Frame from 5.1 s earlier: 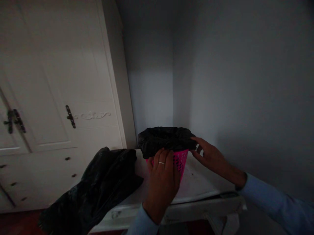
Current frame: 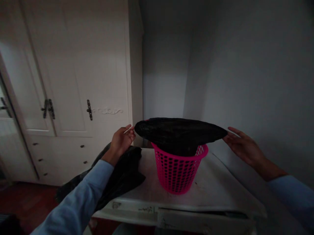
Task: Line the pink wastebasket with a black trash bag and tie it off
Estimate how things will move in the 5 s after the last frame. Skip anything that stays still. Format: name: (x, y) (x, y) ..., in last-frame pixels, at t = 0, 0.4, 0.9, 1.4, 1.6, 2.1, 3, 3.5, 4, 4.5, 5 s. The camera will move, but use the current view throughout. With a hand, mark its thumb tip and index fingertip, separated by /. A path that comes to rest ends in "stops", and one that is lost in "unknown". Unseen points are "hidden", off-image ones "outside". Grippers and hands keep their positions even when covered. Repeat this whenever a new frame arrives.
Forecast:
filled black trash bag: (180, 137) (180, 139) (180, 137) (179, 136) (179, 141) (180, 141) (180, 143) (179, 145) (180, 145) (178, 147) (178, 150)
left hand: (131, 129)/(132, 126) (147, 141)/(144, 129) (147, 134)/(144, 128) (143, 122)/(145, 124) (142, 125)/(139, 128) (146, 123)/(149, 125) (163, 117)/(167, 121) (165, 120)/(166, 123) (168, 121)/(172, 119) (171, 130)/(169, 130) (180, 146)/(180, 134)
right hand: (228, 138)/(228, 129) (216, 145)/(219, 134) (213, 145)/(212, 139) (217, 133)/(218, 130) unknown

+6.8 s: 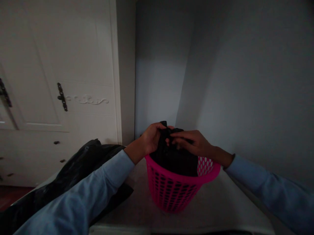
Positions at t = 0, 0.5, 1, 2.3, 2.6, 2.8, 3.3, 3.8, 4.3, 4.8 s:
filled black trash bag: (176, 160) (176, 161) (178, 159) (173, 149) (167, 152) (168, 151) (172, 156) (172, 153) (175, 151) (176, 151)
left hand: (166, 129)/(175, 128) (170, 135)/(178, 135) (175, 132)/(179, 133) (141, 125)/(140, 122) (136, 121)/(138, 120) (142, 118)/(141, 113) (159, 138)/(152, 130) (162, 138)/(158, 135) (166, 137)/(162, 127) (169, 143)/(168, 137)
right hand: (176, 142)/(169, 137) (174, 145)/(170, 128) (177, 137)/(176, 141) (198, 124)/(198, 125) (204, 141)/(208, 139) (208, 134)/(211, 128) (176, 151)/(170, 145) (180, 150)/(176, 141) (183, 137)/(182, 136) (184, 137)/(178, 130)

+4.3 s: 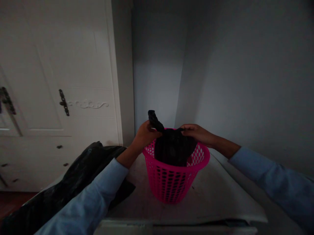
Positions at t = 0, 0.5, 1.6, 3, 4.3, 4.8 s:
filled black trash bag: (173, 148) (174, 148) (174, 147) (173, 144) (190, 101) (234, 101)
pink perforated wastebasket: (173, 175) (173, 175) (173, 175) (173, 175) (173, 172) (169, 168)
left hand: (164, 135)/(160, 127) (167, 141)/(166, 135) (166, 148)/(168, 130) (154, 135)/(149, 144) (161, 159)/(159, 148) (146, 177)/(147, 165)
right hand: (180, 135)/(179, 134) (181, 135)/(175, 129) (183, 130)/(178, 122) (197, 129)/(198, 132) (215, 31)/(216, 32) (276, 22)/(281, 19)

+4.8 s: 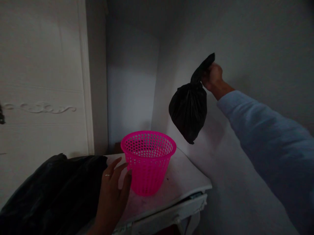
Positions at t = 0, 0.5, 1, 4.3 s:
filled black trash bag: (189, 110) (196, 148) (187, 155) (187, 161)
left hand: (128, 175)/(127, 165) (125, 200)/(124, 192) (126, 211)/(124, 203) outside
right hand: (203, 67)/(204, 67) (203, 108)/(204, 110) (195, 127)/(195, 127) unknown

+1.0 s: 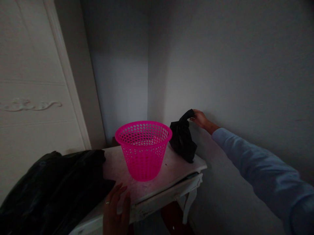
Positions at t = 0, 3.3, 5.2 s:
filled black trash bag: (183, 140) (184, 146) (184, 146)
left hand: (127, 196)/(126, 189) outside outside

